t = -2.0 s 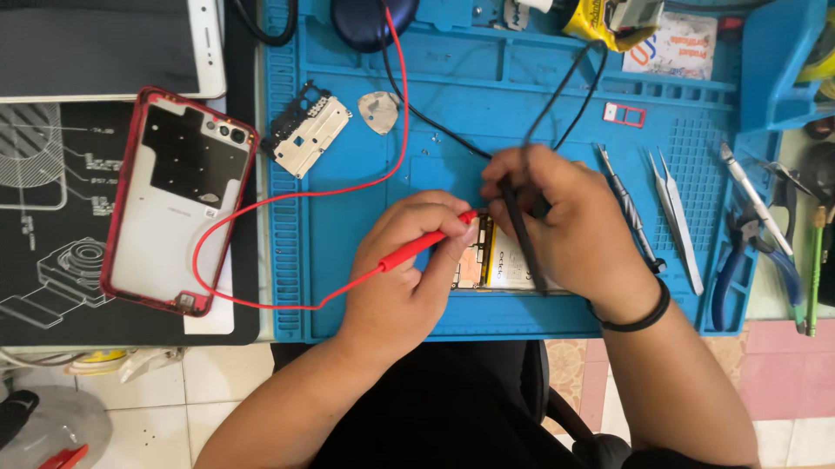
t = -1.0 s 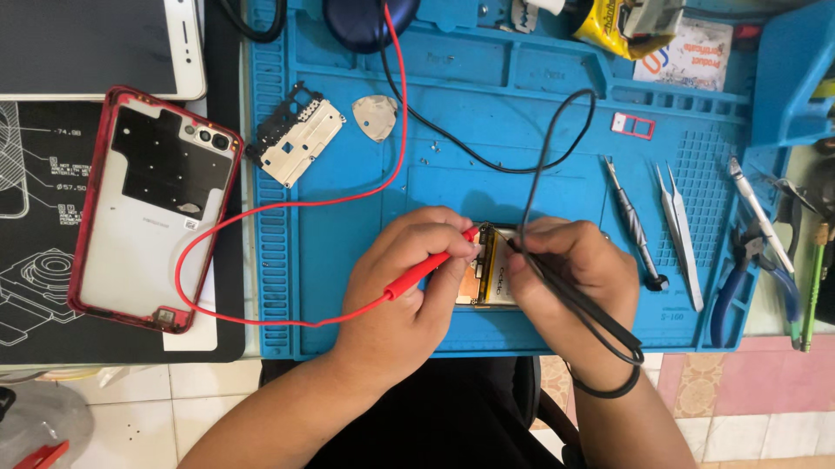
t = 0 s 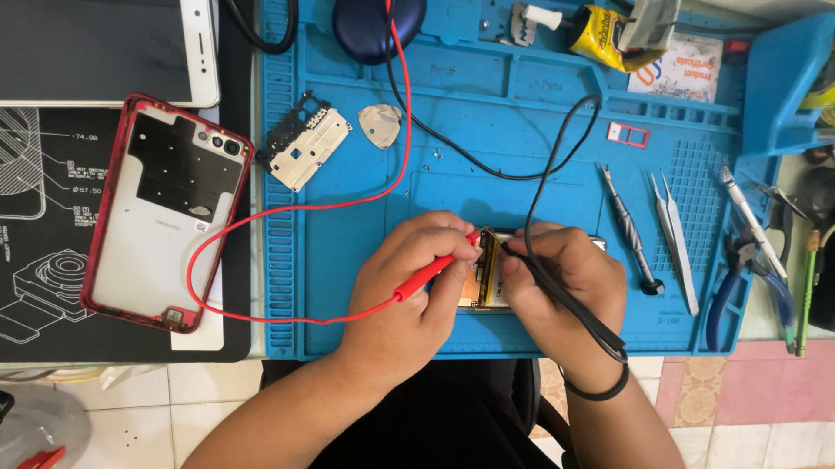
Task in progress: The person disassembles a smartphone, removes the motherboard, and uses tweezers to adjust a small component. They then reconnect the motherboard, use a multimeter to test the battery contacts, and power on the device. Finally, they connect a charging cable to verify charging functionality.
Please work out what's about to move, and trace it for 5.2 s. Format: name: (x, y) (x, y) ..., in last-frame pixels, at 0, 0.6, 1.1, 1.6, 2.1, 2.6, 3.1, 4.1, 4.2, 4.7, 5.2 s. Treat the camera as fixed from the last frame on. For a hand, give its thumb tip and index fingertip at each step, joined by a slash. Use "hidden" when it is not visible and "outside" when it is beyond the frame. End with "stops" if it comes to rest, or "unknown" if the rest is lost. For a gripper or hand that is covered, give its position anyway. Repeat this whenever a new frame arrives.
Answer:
right hand: (508, 256)/(524, 251) (505, 253)/(518, 244) (501, 252)/(514, 242) (505, 248)/(517, 238) stops

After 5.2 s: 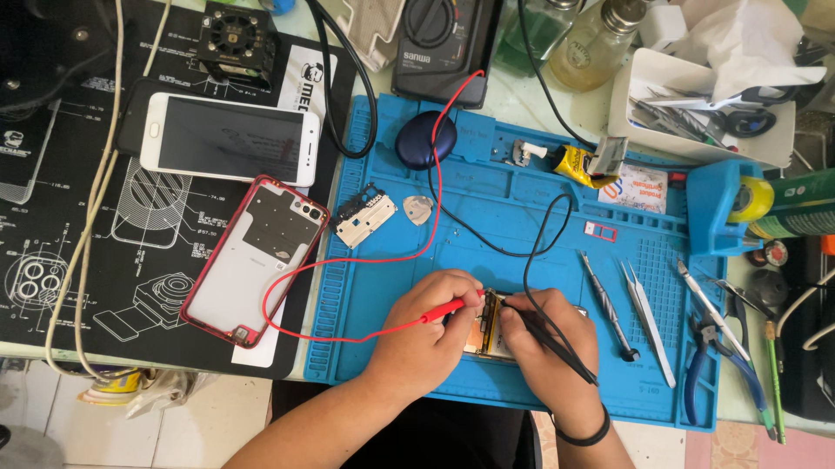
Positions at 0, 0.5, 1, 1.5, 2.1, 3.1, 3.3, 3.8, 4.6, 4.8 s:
red multimeter probe with lead: (445, 309) (437, 367) outside outside (244, 384) (298, 373) stops
black multimeter probe with lead: (547, 337) (638, 381) outside (252, 428) (252, 406) (305, 363) stops
black Oppo smartphone without back cover: (497, 331) (497, 331) (497, 331) (497, 331) (497, 331) (458, 341) (470, 410) (475, 436) (487, 438) (486, 437)
left hand: (473, 307)/(471, 301) (476, 340)/(472, 333) outside outside/(202, 463) (251, 390)/(247, 380) (440, 375)/(452, 323) (444, 416)/(471, 361) (479, 441)/(484, 380) (493, 463)/(485, 401) (493, 463)/(489, 405)
right hand: (505, 313)/(515, 305) (582, 315)/(564, 316) outside outside/(244, 462) (481, 351)/(489, 318) (468, 414)/(509, 332) (563, 382)/(537, 362) (556, 438)/(543, 403) (523, 452)/(537, 416) (522, 450)/(536, 419)

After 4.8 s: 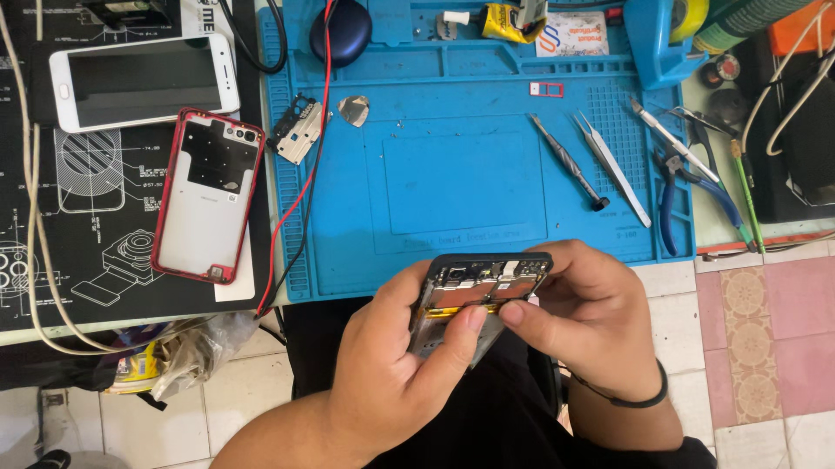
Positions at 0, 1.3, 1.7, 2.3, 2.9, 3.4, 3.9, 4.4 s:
black Oppo smartphone without back cover: (472, 306) (461, 313) (462, 305) (458, 286) (471, 288) (472, 289) (472, 296) (467, 301)
left hand: (476, 317)/(462, 269) (464, 322)/(459, 263) (466, 327)/(459, 245) (469, 340)/(446, 227) (507, 380)/(469, 246) (509, 383)/(468, 252) stops
right hand: (510, 310)/(516, 278) (499, 320)/(502, 298) (498, 293)/(489, 266) (498, 271)/(502, 230) (502, 318)/(501, 263) (507, 310)/(502, 264) stops

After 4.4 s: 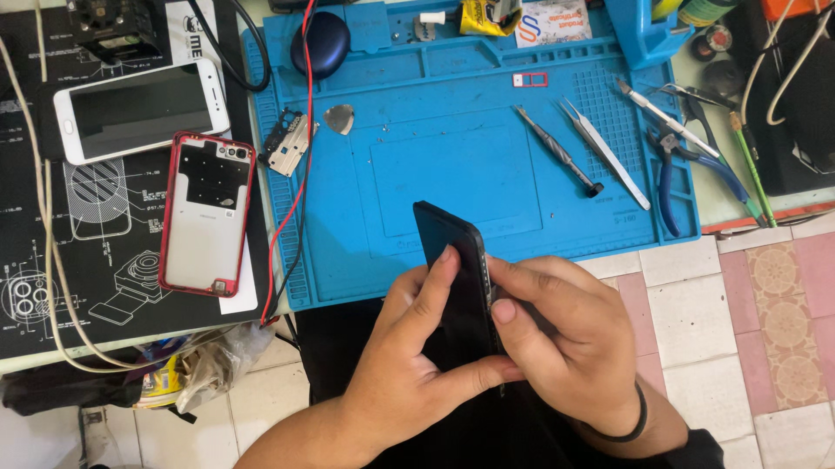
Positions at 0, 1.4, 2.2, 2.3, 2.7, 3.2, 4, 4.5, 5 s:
black Oppo smartphone without back cover: (458, 297) (460, 297) (458, 297) (457, 297) (454, 296) (452, 296) (454, 297) (449, 268) (447, 186)
left hand: (512, 380)/(450, 252) (511, 381)/(450, 254) (511, 381)/(450, 253) (511, 381)/(449, 254) (510, 379)/(452, 257) (511, 379)/(452, 258) (512, 379)/(456, 259) (500, 333)/(437, 224) (434, 227)/(437, 199)
right hand: (500, 301)/(489, 258) (501, 303)/(490, 257) (501, 304)/(490, 263) (500, 304)/(490, 262) (496, 304)/(487, 262) (494, 305)/(485, 265) (496, 306)/(488, 266) (488, 310)/(485, 237) (488, 199)/(483, 151)

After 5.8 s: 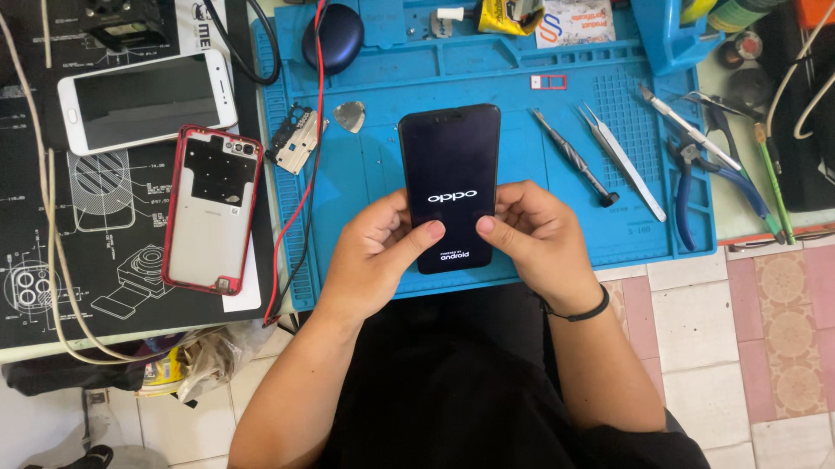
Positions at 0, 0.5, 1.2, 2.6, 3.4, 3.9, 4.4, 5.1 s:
black Oppo smartphone without back cover: (451, 189) (427, 187) (394, 181) (349, 170) (400, 161) (487, 149) (392, 142) (302, 158)
pale green charging cable: hidden hidden hidden (743, 247) (724, 272) (777, 255) (782, 284) outside
left hand: (439, 228)/(446, 200) (425, 238)/(427, 192) (402, 243)/(392, 189) (365, 236)/(340, 169) (419, 218)/(387, 155) (508, 195)/(497, 133) (420, 196)/(402, 125) (341, 201)/(336, 148)
right hand: (482, 223)/(483, 201) (467, 225)/(469, 204) (440, 224)/(437, 198) (676, 256)/(666, 246) (641, 317)/(629, 323) (620, 289)/(633, 267) (600, 326)/(596, 316) (821, 223)/(832, 216)

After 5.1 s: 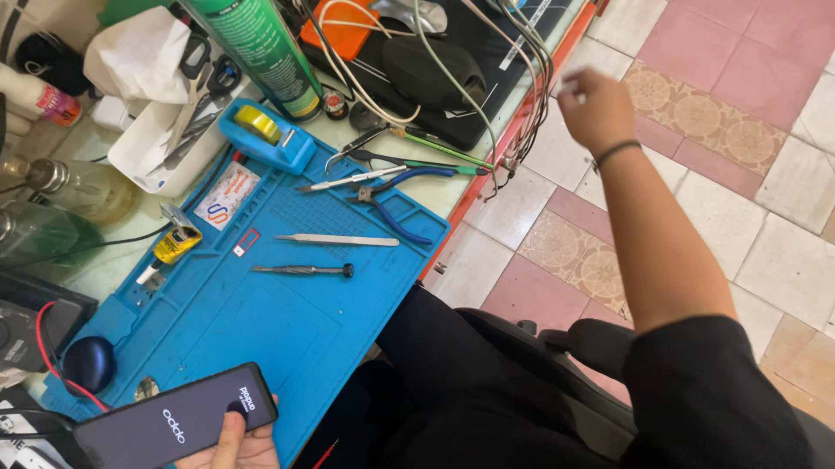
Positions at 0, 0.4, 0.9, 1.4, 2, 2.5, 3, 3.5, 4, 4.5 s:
black Oppo smartphone without back cover: (177, 422) (184, 421) (192, 410) (183, 389) (191, 402) (203, 400) (211, 397) (239, 369) (246, 356) (254, 353)
pale green charging cable: (545, 63) (544, 52) (550, 203) (455, 263) (451, 241) (440, 223) (447, 223) (433, 186) (399, 167) (404, 174)
left hand: (238, 415)/(201, 386) (244, 415)/(199, 388) (251, 407)/(201, 385) (234, 394)/(208, 365) (253, 409)/(215, 381) (266, 401)/(226, 368) (278, 394)/(242, 364) (299, 359)/(258, 332) (287, 334)/(259, 308) (290, 329)/(261, 304)
right hand: (551, 94)/(554, 81) (551, 76)/(560, 69) (542, 284)/(537, 292) (431, 454)/(423, 451) (344, 350)/(346, 333) (357, 332)/(364, 335) (355, 335)/(370, 335) (341, 320)/(356, 324) (315, 315)/(308, 313) (318, 316)/(317, 313)

